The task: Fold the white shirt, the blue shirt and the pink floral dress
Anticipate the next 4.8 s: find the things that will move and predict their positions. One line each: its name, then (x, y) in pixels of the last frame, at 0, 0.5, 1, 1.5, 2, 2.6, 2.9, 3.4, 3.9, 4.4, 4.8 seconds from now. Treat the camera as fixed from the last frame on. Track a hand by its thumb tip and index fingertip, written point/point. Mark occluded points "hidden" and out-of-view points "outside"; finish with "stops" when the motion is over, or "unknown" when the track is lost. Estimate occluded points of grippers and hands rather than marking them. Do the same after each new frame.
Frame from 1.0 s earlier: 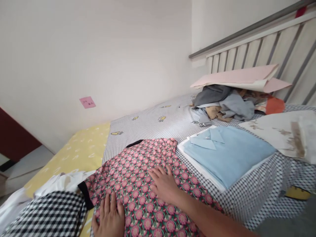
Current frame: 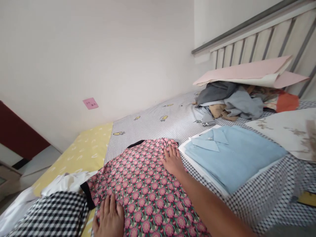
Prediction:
pink floral dress: (146, 194) (146, 194) (146, 194) (146, 194) (152, 212) (150, 216) (144, 214) (139, 211) (137, 205) (135, 201) (138, 195)
left hand: (117, 212)/(119, 201) (118, 210)/(119, 197) (117, 210)/(112, 198) (116, 214)/(111, 201) (116, 214)/(112, 202) (115, 214)/(111, 203) stops
right hand: (161, 158)/(165, 149) (167, 166)/(168, 156) (186, 199)/(182, 182) (230, 224)/(226, 215) outside/(228, 224) (230, 236)/outside outside (178, 191)/(176, 189) unknown

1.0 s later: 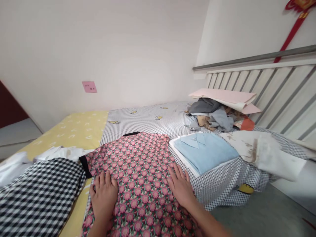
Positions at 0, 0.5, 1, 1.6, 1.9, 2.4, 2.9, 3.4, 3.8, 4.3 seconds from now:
pink floral dress: (138, 181) (138, 181) (141, 185) (141, 185) (136, 184) (134, 180) (131, 177) (129, 175) (131, 173) (125, 172)
right hand: (169, 179)/(168, 167) (197, 194)/(195, 192) (199, 201)/(195, 195) (196, 196)/(201, 203) (177, 214)/(177, 215) (167, 167)/(164, 168) unknown

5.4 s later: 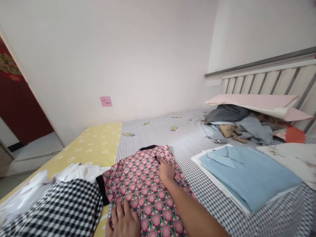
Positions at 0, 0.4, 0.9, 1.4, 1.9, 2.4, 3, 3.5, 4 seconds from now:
pink floral dress: (146, 193) (147, 191) (147, 192) (149, 194) (163, 224) (163, 224) (160, 233) (167, 235) hidden
left hand: (129, 212)/(124, 200) (128, 212)/(124, 201) (127, 212)/(123, 201) (129, 212)/(124, 201) (130, 211)/(126, 200) outside outside outside unknown
right hand: (161, 165)/(159, 160) (150, 170)/(146, 163) (157, 166)/(151, 162) (153, 169)/(148, 167) (197, 201)/(186, 190) (191, 186)/(188, 180) (193, 186)/(190, 183) stops

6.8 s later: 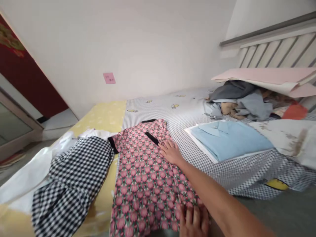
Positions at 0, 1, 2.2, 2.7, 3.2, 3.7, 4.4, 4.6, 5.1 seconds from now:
pink floral dress: hidden (151, 177) (148, 167) (154, 164) (155, 165) (155, 169) (159, 174) (160, 173) (163, 171)
right hand: (160, 151)/(159, 145) (166, 158)/(164, 152) stops

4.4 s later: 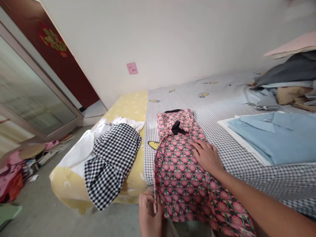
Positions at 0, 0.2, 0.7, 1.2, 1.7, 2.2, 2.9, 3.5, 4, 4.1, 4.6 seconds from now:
pink floral dress: (184, 163) (184, 163) (186, 162) (185, 162) (187, 163) (187, 163) (188, 160) stops
left hand: (158, 198)/(156, 205) (166, 216)/(168, 218) (179, 213)/(184, 212) (169, 191)/(163, 179) (171, 189)/(166, 184) (175, 191)/(173, 185) (157, 188)/(166, 192) (164, 185)/(183, 183) (166, 190)/(170, 182) (170, 191)/(171, 183) (178, 200)/(177, 200)
right hand: (195, 149)/(190, 143) (195, 149)/(191, 143) (195, 149)/(191, 143) (195, 149)/(191, 143) (195, 149)/(191, 143) (194, 147)/(190, 142) (168, 191)/(168, 188) (172, 196)/(173, 188) (172, 193)/(179, 190) (172, 194)/(180, 191) (177, 179)/(177, 175)

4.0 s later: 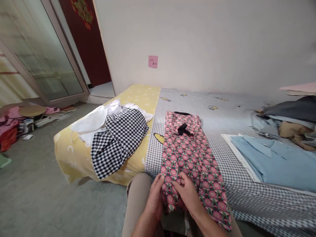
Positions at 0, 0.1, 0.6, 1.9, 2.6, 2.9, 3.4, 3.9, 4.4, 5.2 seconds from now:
left hand: (165, 176)/(167, 171) (168, 178)/(167, 172) (171, 188)/(169, 188) unknown
right hand: (169, 180)/(174, 180) (168, 181)/(174, 181) (175, 170)/(174, 168) (172, 135)/(171, 126) (172, 138)/(171, 130) (175, 147)/(173, 139) (223, 176)/(213, 171) (209, 187)/(207, 184) (207, 188)/(204, 184) (221, 189)/(212, 182)

